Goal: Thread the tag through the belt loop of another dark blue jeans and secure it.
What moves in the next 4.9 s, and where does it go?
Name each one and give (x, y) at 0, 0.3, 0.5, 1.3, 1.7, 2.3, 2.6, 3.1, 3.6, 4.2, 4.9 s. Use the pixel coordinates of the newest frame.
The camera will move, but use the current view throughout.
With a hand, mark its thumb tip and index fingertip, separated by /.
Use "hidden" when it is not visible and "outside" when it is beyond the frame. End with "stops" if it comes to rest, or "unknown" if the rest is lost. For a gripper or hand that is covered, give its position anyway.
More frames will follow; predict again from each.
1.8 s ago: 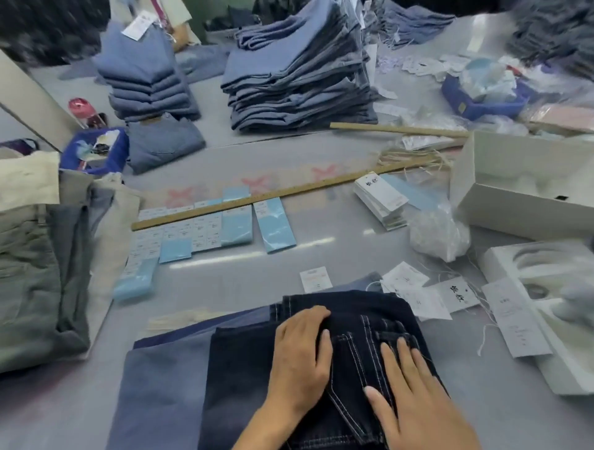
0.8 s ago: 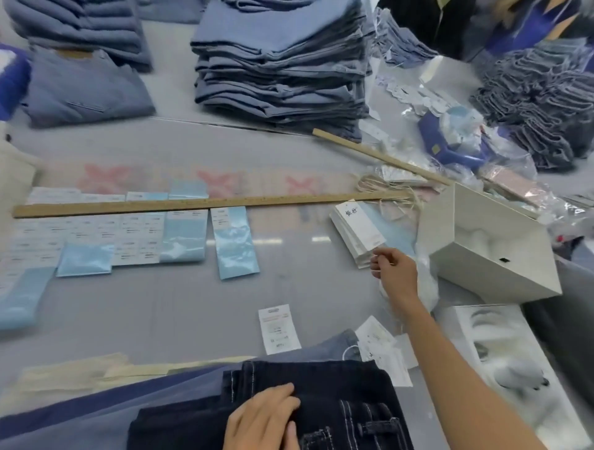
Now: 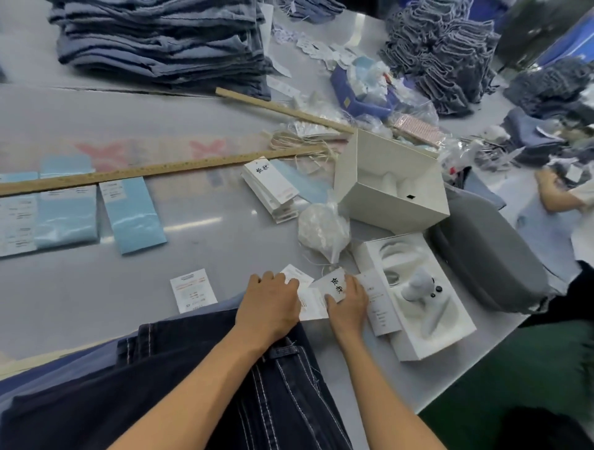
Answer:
white hang tag with black characters: (380, 302) (380, 302) (378, 299) (91, 270) (73, 266) (96, 260) (93, 255) (93, 254) (93, 255) (60, 244) (129, 263)
small white sticker label: hidden hidden hidden hidden (72, 190) (72, 190) (72, 190) (69, 191) (72, 179) (100, 179) (122, 262)
left hand: (292, 291)/(288, 292) (293, 289)/(287, 295) (292, 288)/(286, 297) (86, 265)/(94, 263) (60, 251)/(56, 269) (80, 259)/(75, 252) (75, 249)/(74, 244) (71, 251)/(72, 249) (73, 251)/(71, 243) (51, 237)/(57, 246) (103, 255)/(129, 240)
right hand: (328, 297)/(347, 277) (370, 327)/(382, 333) (381, 322)/(382, 324) (163, 279)/(150, 271) (107, 201)/(95, 199) (108, 179)/(102, 175) (80, 205)/(74, 194) (74, 203)/(73, 197) (83, 172)/(78, 175) (123, 183)/(111, 177) (149, 277)/(143, 271)

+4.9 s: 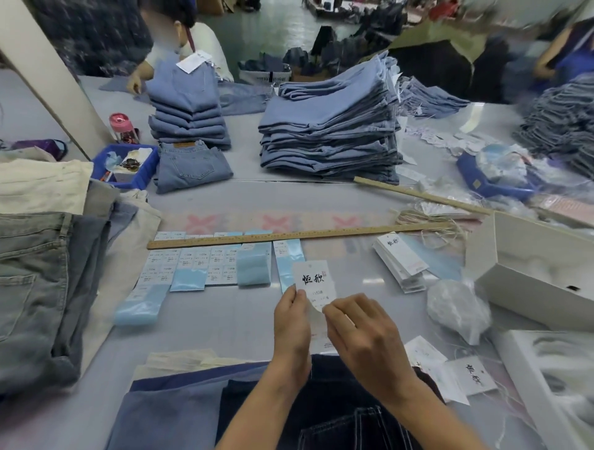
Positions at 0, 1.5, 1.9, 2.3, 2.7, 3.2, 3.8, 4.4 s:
white hang tag with black characters: (316, 302) (401, 360) (412, 380) (406, 382) (444, 392) (429, 400) (421, 394) (405, 375)
white tag string: (504, 427) (504, 427) (506, 430) (524, 415) (480, 393) (452, 404) (504, 398) (463, 405)
left hand: (303, 293)/(318, 285) (405, 343)/(411, 339) (414, 365)/(420, 360) (406, 367)/(383, 316) (466, 388)/(467, 399) (449, 387)/(452, 404) (441, 393)/(440, 399) (420, 367)/(428, 374)
right hand: (333, 314)/(330, 308) outside (524, 430)/(516, 430) (519, 408)/(518, 402) (466, 375)/(463, 360) (472, 376)/(466, 359) (486, 377)/(483, 359) (430, 385)/(434, 383)

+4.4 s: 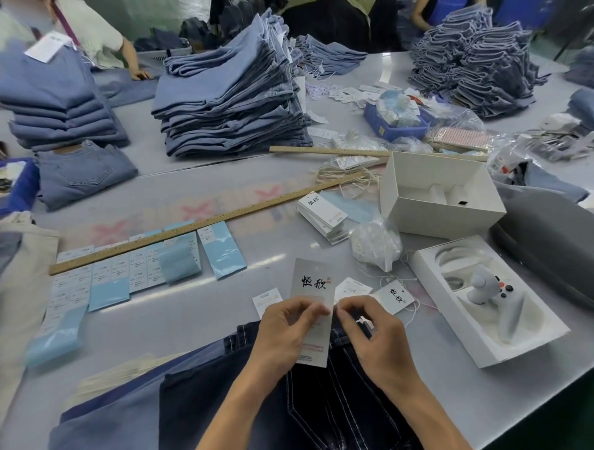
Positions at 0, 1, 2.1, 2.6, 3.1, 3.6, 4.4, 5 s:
white hang tag with black characters: (312, 313) (332, 347) (308, 351) (312, 365) (335, 334) (431, 306) hidden hidden
white tag string: (363, 321) (353, 299) (334, 302) (298, 307) (352, 258) (479, 218) hidden hidden
left hand: (323, 302)/(330, 305) (332, 314)/(338, 289) (314, 299)/(319, 291) (326, 297)/(325, 297) (347, 266)/(353, 261) (350, 331)/(345, 328) (339, 320)/(341, 325) (325, 323)/(335, 315)
right hand: (338, 314)/(339, 311) (338, 287)/(338, 288) (321, 302)/(323, 300) (323, 305)/(321, 300) (359, 280)/(359, 251) (478, 221)/(472, 216) (340, 339)/(341, 345) (336, 332)/(335, 335)

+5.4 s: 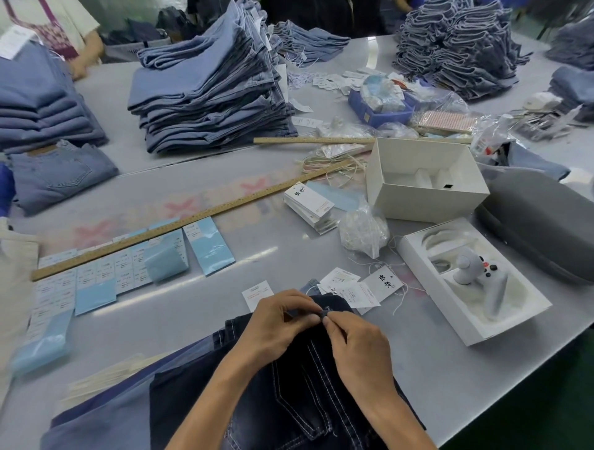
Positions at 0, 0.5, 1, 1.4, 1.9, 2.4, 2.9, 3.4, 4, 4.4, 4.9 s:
white hang tag with black characters: hidden hidden (374, 342) (352, 321) (337, 336) (344, 351) (344, 351) (341, 351) (347, 342) (365, 344) hidden
white tag string: hidden hidden (314, 305) (302, 303) (310, 305) (329, 317) (333, 319) (331, 320) (333, 319) (333, 319) hidden
left hand: (318, 317)/(323, 311) (316, 315)/(324, 311) (282, 284)/(287, 284) (244, 265)/(250, 266) (301, 274)/(300, 272) (328, 318)/(332, 308) (328, 317)/(327, 304) (332, 318)/(328, 304) (351, 339)/(343, 297) (272, 327)/(271, 313) outside
right hand: (324, 318)/(320, 325) (325, 324)/(324, 338) (345, 340)/(337, 323) (342, 293)/(334, 268) (331, 322)/(328, 308) (341, 318)/(338, 309) (340, 319)/(337, 313) (334, 321)/(331, 314) (355, 295)/(362, 263) (342, 315)/(341, 265) (36, 370)/(17, 339)

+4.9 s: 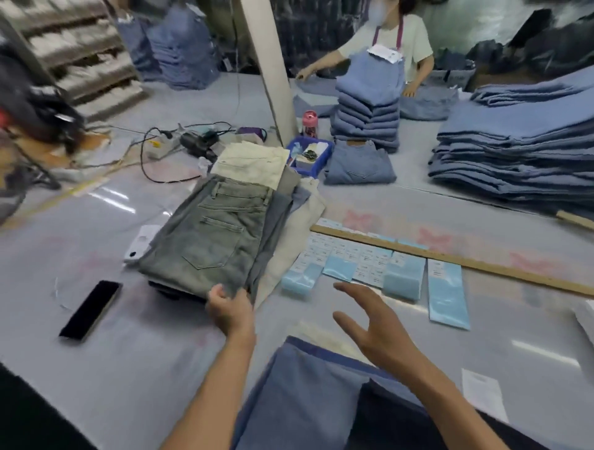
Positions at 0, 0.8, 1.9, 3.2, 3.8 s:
folded gray-green jeans bundle: (215, 239) (213, 233) (198, 255) outside outside
left hand: (244, 292)/(228, 289) (198, 251)/(188, 268) (171, 279)/(169, 295) outside/(378, 428) outside
right hand: (333, 314)/(332, 284) (301, 339)/(293, 328) (241, 227)/(264, 202) outside outside

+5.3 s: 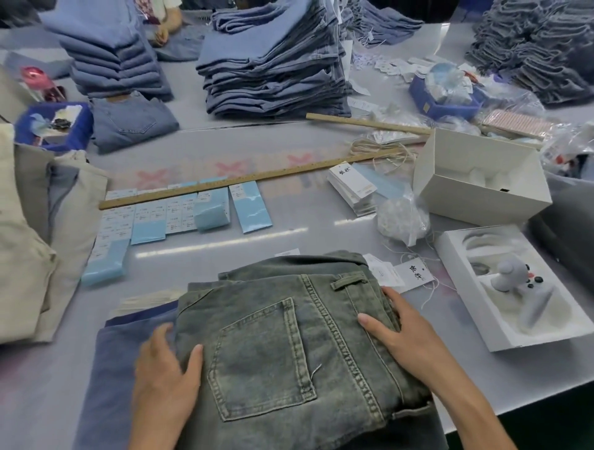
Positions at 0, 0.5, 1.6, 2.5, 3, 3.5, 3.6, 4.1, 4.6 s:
folded gray-green jeans bundle: (297, 357) (286, 362) (290, 341) (307, 356) (312, 364) (312, 364) (310, 364) stops
left hand: (201, 348)/(181, 332) (329, 313)/(324, 280) (341, 316)/(335, 287) (381, 372)/(384, 329) (375, 337)/(370, 330) (373, 309)/(373, 310) (371, 309)/(371, 308) (372, 315)/(370, 322) (369, 354)/(376, 322)
right hand: (358, 317)/(372, 287) (349, 331)/(361, 287) (377, 309)/(376, 287) (373, 379)/(379, 374) (364, 392)/(362, 381) (366, 346)/(379, 316) (358, 349)/(374, 328) (378, 349)/(381, 334) (382, 362)/(381, 357)

